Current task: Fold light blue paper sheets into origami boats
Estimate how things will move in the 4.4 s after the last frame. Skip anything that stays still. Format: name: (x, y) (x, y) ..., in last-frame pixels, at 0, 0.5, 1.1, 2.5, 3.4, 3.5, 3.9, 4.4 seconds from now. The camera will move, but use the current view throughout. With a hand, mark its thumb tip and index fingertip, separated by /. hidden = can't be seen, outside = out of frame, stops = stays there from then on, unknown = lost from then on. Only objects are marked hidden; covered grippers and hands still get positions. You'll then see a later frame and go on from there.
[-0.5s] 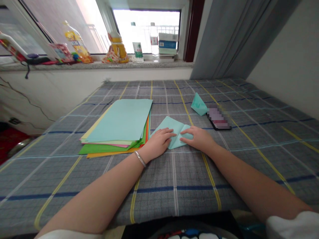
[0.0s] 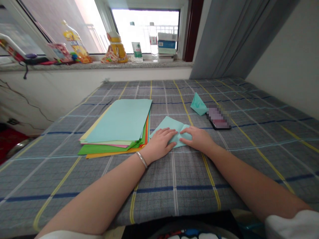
left hand: (176, 143)/(178, 134) (176, 149)/(175, 142) (167, 146)/(164, 147) (174, 143)/(180, 135) (175, 142)/(181, 136) (175, 142)/(181, 136) (172, 145)/(178, 133) (172, 140)/(177, 133)
right hand: (181, 139)/(181, 134) (184, 136)/(185, 130) (187, 145)/(189, 147) (186, 136)/(190, 135) (187, 135)/(184, 135) stops

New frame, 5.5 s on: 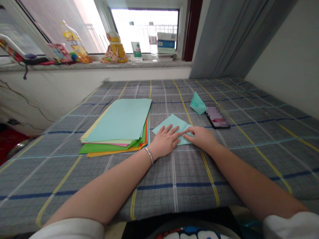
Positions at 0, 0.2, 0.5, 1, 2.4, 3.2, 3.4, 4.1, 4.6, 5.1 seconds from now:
light blue paper sheet being folded: (179, 127) (180, 128) (180, 128) (180, 129) (180, 132) (178, 127) (178, 126) (177, 126) (171, 123) (175, 125)
left hand: (179, 140)/(183, 133) (181, 142)/(183, 133) (181, 144)/(183, 133) (180, 145)/(183, 133) (168, 146)/(174, 130) (175, 143)/(175, 140) (176, 138)/(175, 139) (172, 131)/(172, 134) (161, 126)/(162, 128) (171, 132)/(172, 133)
right hand: (184, 136)/(184, 133) (182, 139)/(184, 134) (182, 142)/(184, 134) (182, 145)/(187, 132) (203, 144)/(194, 132) (183, 138)/(183, 140) (183, 136)/(183, 139) (189, 131)/(187, 133) (198, 128)/(197, 129) (185, 132)/(186, 133)

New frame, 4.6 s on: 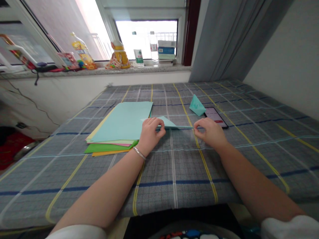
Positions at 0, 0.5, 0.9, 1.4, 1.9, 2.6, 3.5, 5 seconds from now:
light blue paper sheet being folded: (171, 124) (175, 126) (176, 127) (177, 126) (175, 123) (173, 124) (179, 126) (180, 138)
left hand: (162, 127)/(163, 128) (171, 132)/(172, 133) (174, 134)/(173, 135) (173, 133)/(171, 133) (167, 128)/(163, 125) (165, 128)/(166, 128) (166, 127)/(160, 116) (174, 143)/(175, 131)
right hand: (197, 128)/(196, 129) (184, 132)/(185, 133) (182, 134)/(183, 136) (189, 130)/(190, 131) (194, 127)/(193, 128) (192, 129)/(191, 130) (191, 124)/(191, 123) (199, 140)/(188, 134)

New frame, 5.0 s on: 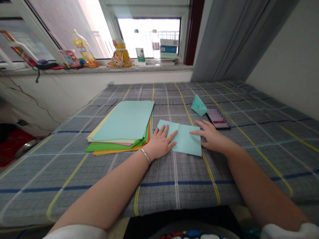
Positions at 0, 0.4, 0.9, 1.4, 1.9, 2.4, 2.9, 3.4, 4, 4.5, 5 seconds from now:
left hand: (176, 143)/(177, 131) (175, 142)/(177, 131) (173, 146)/(177, 134) (175, 144)/(176, 132) (176, 146)/(176, 132) (176, 145)/(176, 132) (176, 147)/(176, 132) (175, 142)/(178, 131) (178, 149)/(181, 136) (175, 148)/(179, 134) (172, 142)/(176, 130)
right hand: (201, 140)/(190, 134) (197, 144)/(190, 142) (187, 137)/(191, 140) (182, 134)/(184, 133) (181, 132)/(187, 134) (182, 131)/(186, 133) (183, 132)/(186, 133) (183, 135)/(184, 133) (198, 146)/(193, 147) (187, 136)/(193, 139) (183, 133)/(184, 134)

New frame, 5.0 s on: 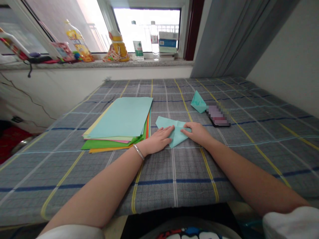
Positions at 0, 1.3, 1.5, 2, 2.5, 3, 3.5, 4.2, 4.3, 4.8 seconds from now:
left hand: (171, 140)/(174, 127) (173, 143)/(177, 130) (174, 142)/(177, 131) (176, 142)/(177, 131) (177, 142)/(179, 130) (177, 146)/(177, 130) (169, 139)/(174, 128) (179, 146)/(180, 130) stops
right hand: (181, 130)/(183, 131) (182, 131)/(184, 131) (182, 131)/(184, 130) (182, 131)/(184, 128) (178, 139)/(178, 133) (177, 141)/(178, 134) (178, 142)/(178, 134) (180, 141)/(180, 132) (181, 141)/(181, 133) (189, 137)/(190, 133)

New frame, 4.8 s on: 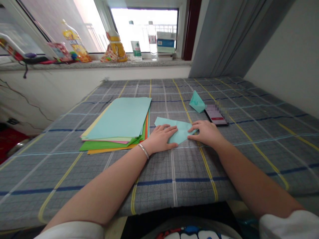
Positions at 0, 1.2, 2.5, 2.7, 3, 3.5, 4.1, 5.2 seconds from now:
light blue paper sheet being folded: (179, 131) (179, 131) (175, 129) (177, 127) (176, 126) (175, 125) (175, 125) (171, 117)
left hand: (178, 145)/(179, 130) (176, 146)/(176, 127) (170, 152)/(173, 128) (173, 152)/(178, 132) (175, 137)/(173, 136) (176, 134)/(175, 136) (175, 133)/(175, 135) (162, 122)/(163, 124)
right hand: (188, 136)/(189, 133) (196, 132)/(191, 119) (183, 141)/(173, 137) (182, 140)/(175, 139) (184, 133)/(178, 131) (180, 134)/(178, 136) (183, 132)/(180, 135) (194, 126)/(191, 126)

